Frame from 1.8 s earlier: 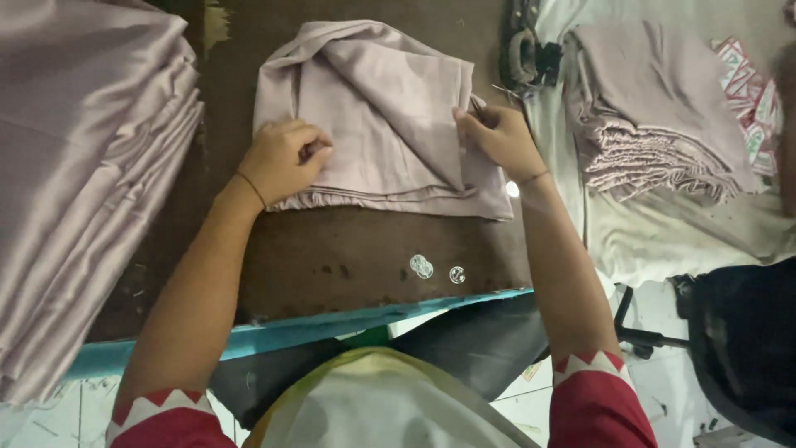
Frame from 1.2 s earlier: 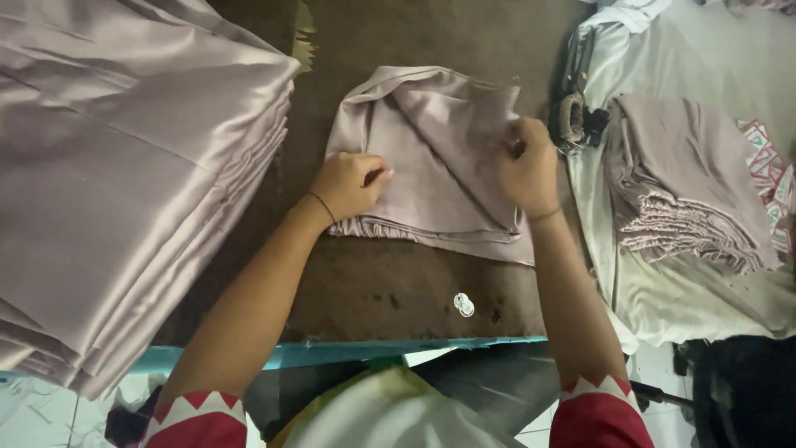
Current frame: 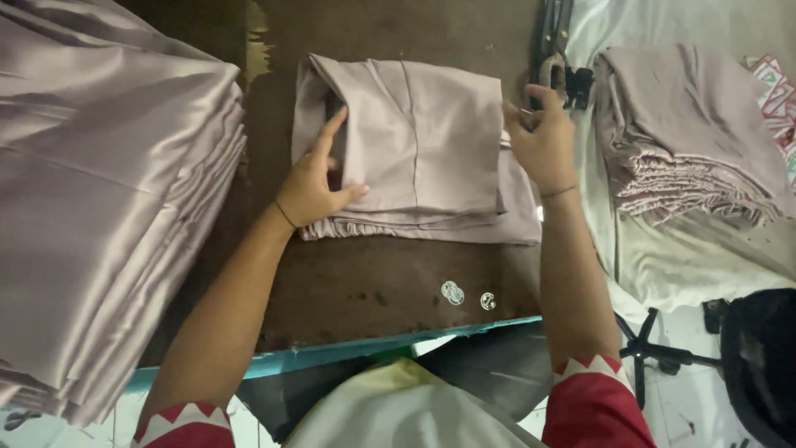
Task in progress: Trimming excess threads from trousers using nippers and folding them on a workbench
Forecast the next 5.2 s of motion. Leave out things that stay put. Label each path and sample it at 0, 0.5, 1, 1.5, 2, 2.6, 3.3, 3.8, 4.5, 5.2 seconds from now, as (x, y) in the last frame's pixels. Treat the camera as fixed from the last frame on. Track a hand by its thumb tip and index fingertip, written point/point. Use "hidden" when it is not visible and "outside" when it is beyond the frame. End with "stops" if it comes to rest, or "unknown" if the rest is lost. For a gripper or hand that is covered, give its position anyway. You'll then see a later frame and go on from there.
pale pink satin trousers: (410, 152) (409, 150) (424, 154) (425, 152) (424, 133) (423, 112) (415, 117) (414, 125) stops
black thread nippers: (529, 116) (500, 211) (508, 92) (506, 56) (510, 108) (513, 152) (496, 174) (458, 181) (455, 192) (440, 203)
left hand: (367, 193)/(349, 105) (365, 211)/(360, 194) (410, 146)/(369, 143) (404, 147)/(376, 127) unknown
right hand: (506, 109)/(534, 90) (484, 219)/(478, 191) (499, 127)/(499, 134) (490, 88)/(505, 87) unknown

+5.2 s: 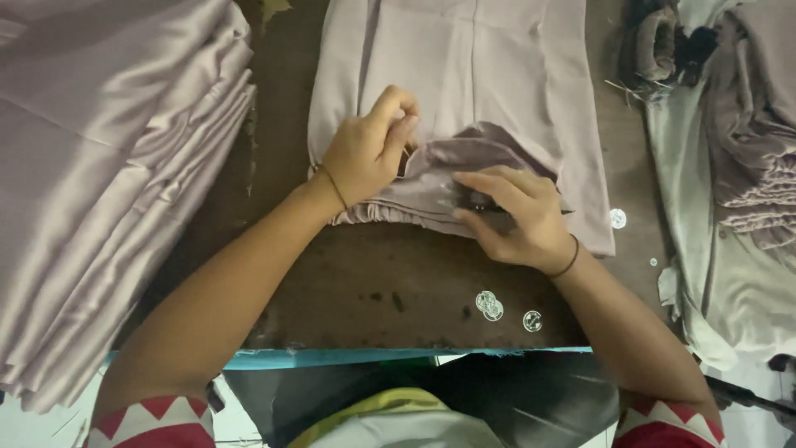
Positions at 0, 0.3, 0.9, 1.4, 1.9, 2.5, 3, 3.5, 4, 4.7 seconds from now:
black thread nippers: (483, 202) (479, 160) (474, 169) (476, 171) (475, 173) (484, 169) (544, 140) (507, 166) (476, 155) (467, 164)
left hand: (416, 123)/(420, 118) (425, 144)/(434, 140) (430, 157)/(441, 147) (432, 161)/(449, 153) (432, 160)/(446, 156) (423, 144)/(428, 138) (484, 329)/(451, 297) (432, 155)/(423, 100) (420, 141)/(413, 95) (420, 141)/(413, 97)
right hand: (458, 211)/(459, 179) (456, 167)/(461, 134) (452, 172)/(457, 149) (452, 170)/(457, 151) (453, 174)/(457, 158) (458, 171)/(466, 153) (519, 133)/(525, 118) (477, 170)/(489, 137) (458, 154)/(471, 123) (453, 163)/(458, 135)

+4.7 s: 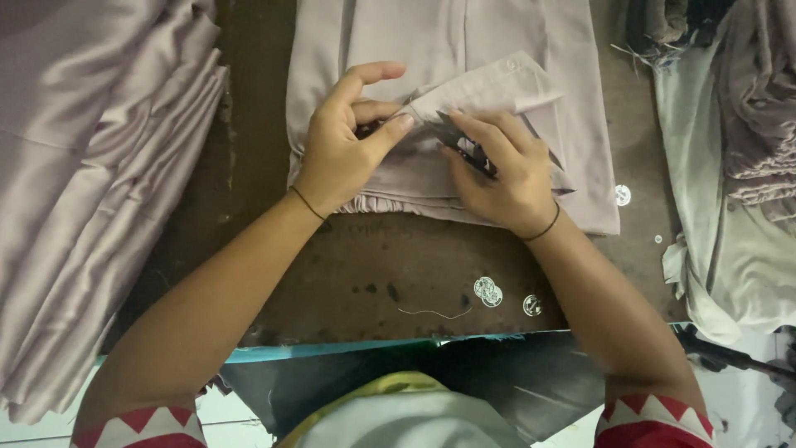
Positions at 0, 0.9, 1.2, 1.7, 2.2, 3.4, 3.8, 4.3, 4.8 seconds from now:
pale pink satin trousers: (445, 68) (451, 68) (448, 68) (448, 69) (450, 64) (459, 53) stops
black thread nippers: (463, 144) (464, 147) (462, 163) (454, 151) (452, 151) (441, 147) (438, 148) (439, 148) (495, 136)
left hand: (411, 122)/(402, 72) (412, 123)/(411, 82) (408, 116)/(408, 79) (406, 117)/(407, 85) (408, 116)/(407, 84) (394, 107)/(382, 68) (394, 110)/(383, 62) (394, 111)/(386, 65) (410, 126)/(404, 78)
right hand: (448, 144)/(452, 113) (446, 147)/(451, 118) (435, 161)/(439, 131) (434, 154)/(440, 124) (432, 155)/(437, 126) (434, 155)/(439, 127) (434, 153)/(433, 130) (434, 153)/(433, 133) (473, 138)/(483, 102)

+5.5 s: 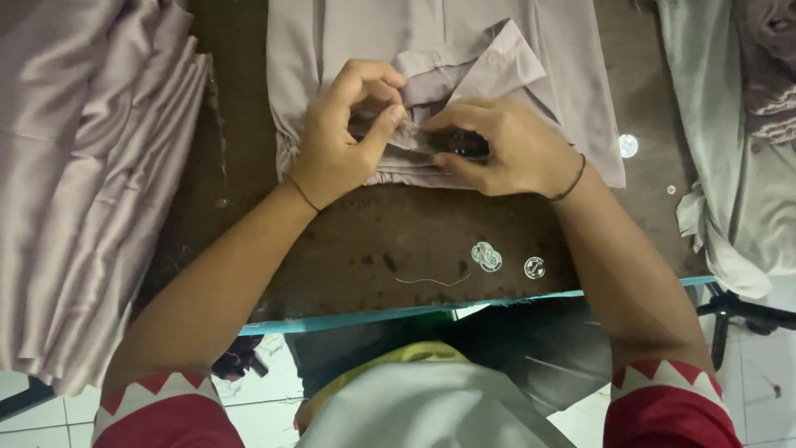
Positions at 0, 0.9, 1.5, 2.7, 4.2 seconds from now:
pale pink satin trousers: (435, 44) (435, 44) (454, 6) outside outside
black thread nippers: (458, 142) (516, 74) (596, 40) (561, 52) (514, 76)
left hand: (397, 108)/(399, 86) (407, 170)/(421, 176) (502, 75)/(491, 37) (479, 39)/(486, 49) (502, 49)/(504, 54)
right hand: (434, 162)/(425, 128) (486, 82)/(494, 55) (565, 31)/(574, 8) (533, 59)/(549, 29) (499, 87)/(508, 64)

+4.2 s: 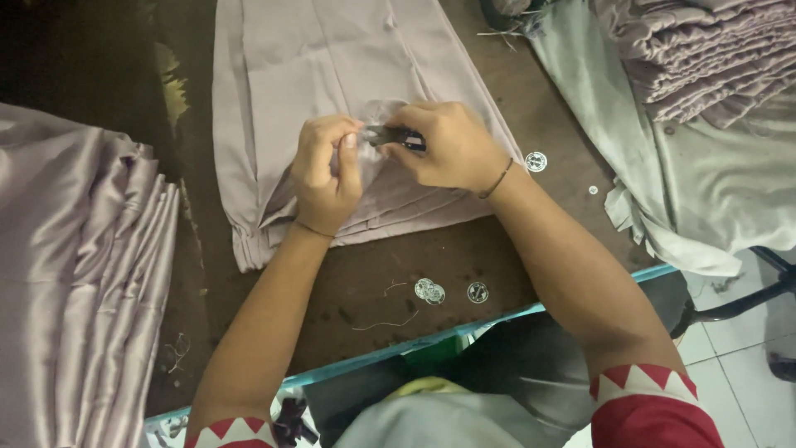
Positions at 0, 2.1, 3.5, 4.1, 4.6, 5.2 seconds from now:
pale pink satin trousers: (348, 93) (359, 142) (349, 137) (330, 120) (334, 109) (325, 99)
black thread nippers: (398, 137) hidden (461, 103) (433, 152) (441, 136) (439, 138)
left hand: (349, 131)/(357, 133) (365, 135)/(366, 132) (180, 371)/(188, 424) (288, 225)/(262, 182) (280, 224)/(268, 189) (274, 217)/(276, 215)

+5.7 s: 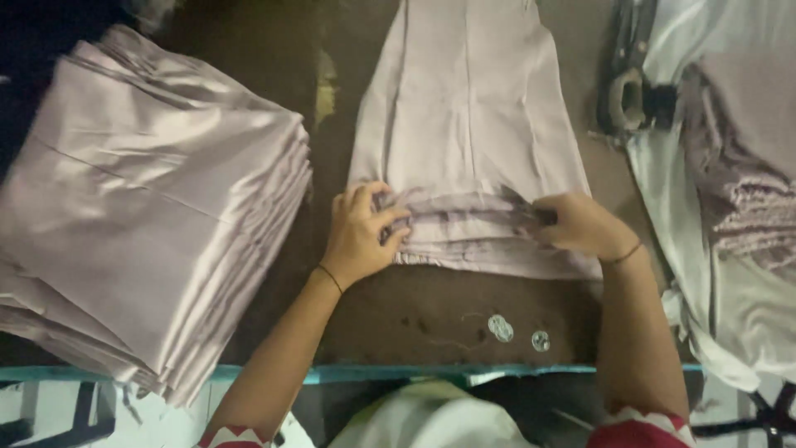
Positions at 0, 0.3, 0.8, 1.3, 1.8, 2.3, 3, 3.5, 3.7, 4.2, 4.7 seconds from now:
pale pink satin trousers: (466, 149) (470, 148) (467, 153) (460, 153) (448, 161) (441, 157) (442, 161) stops
black thread nippers: (541, 215) (542, 213) (544, 213) (555, 204) (482, 227) (440, 213) (432, 219) stops
left hand: (405, 232)/(402, 218) (408, 226)/(403, 221) (401, 203)/(404, 197) (404, 203)/(406, 196) (402, 205)/(402, 202) (401, 206)/(400, 201) (405, 212)/(406, 204) stops
right hand: (532, 237)/(538, 226) (527, 234)/(540, 227) (527, 232)/(543, 228) (530, 214)/(527, 181) (455, 241)/(453, 212) (418, 236)/(414, 215) stops

